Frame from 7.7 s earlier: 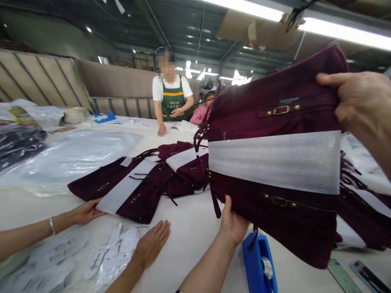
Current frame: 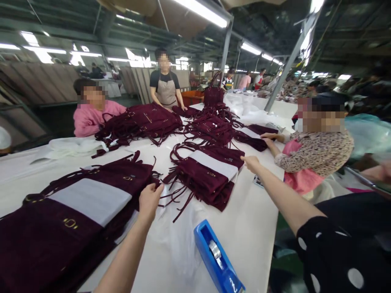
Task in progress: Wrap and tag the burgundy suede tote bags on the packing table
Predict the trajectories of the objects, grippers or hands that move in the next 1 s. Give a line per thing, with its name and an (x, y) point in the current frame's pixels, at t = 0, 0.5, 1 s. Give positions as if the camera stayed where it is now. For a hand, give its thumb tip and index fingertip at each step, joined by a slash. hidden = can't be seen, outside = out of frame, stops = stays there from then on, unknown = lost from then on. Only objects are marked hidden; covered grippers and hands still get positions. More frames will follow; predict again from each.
right hand: (238, 161)/(240, 164) (214, 190)/(214, 183) (202, 205)/(203, 195)

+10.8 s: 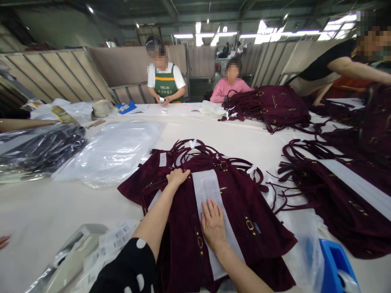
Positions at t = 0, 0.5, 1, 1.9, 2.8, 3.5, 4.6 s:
burgundy suede tote bag with white wrap: (214, 220) (215, 219) (220, 233) (221, 225) (225, 245) (226, 249) (222, 214)
left hand: (189, 170)/(185, 172) (197, 196)/(199, 192) unknown
right hand: (205, 215)/(203, 203) (207, 214)/(204, 202) (220, 200)/(215, 189) (219, 242)/(216, 232) (249, 210)/(250, 198) (258, 220)/(255, 215) unknown

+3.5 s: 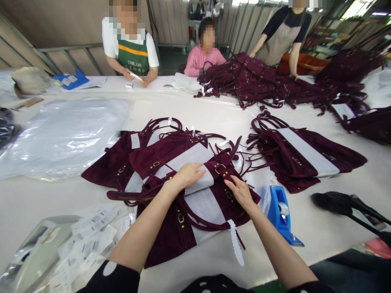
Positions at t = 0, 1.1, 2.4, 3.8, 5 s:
burgundy suede tote bag with white wrap: (202, 208) (199, 183) (195, 200) (195, 195) (195, 195)
left hand: (203, 172)/(202, 167) (199, 189)/(191, 174) (186, 149)/(186, 149) (174, 150)/(178, 157) (176, 151)/(183, 158)

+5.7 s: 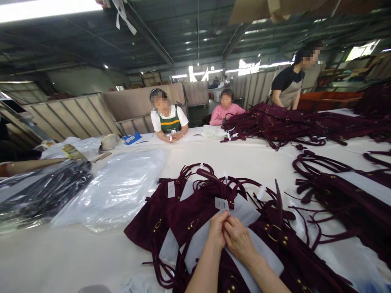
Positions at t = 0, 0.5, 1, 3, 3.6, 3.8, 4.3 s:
left hand: (229, 212)/(228, 217) (227, 208)/(224, 214) (187, 282)/(186, 260) outside (216, 214)/(217, 208) (232, 204)/(228, 197) (227, 205)/(228, 207)
right hand: (226, 228)/(221, 226) (227, 227)/(224, 228) (227, 229)/(227, 227) (228, 229)/(225, 224) (229, 228)/(223, 220) (230, 229)/(223, 219) (231, 222)/(228, 209)

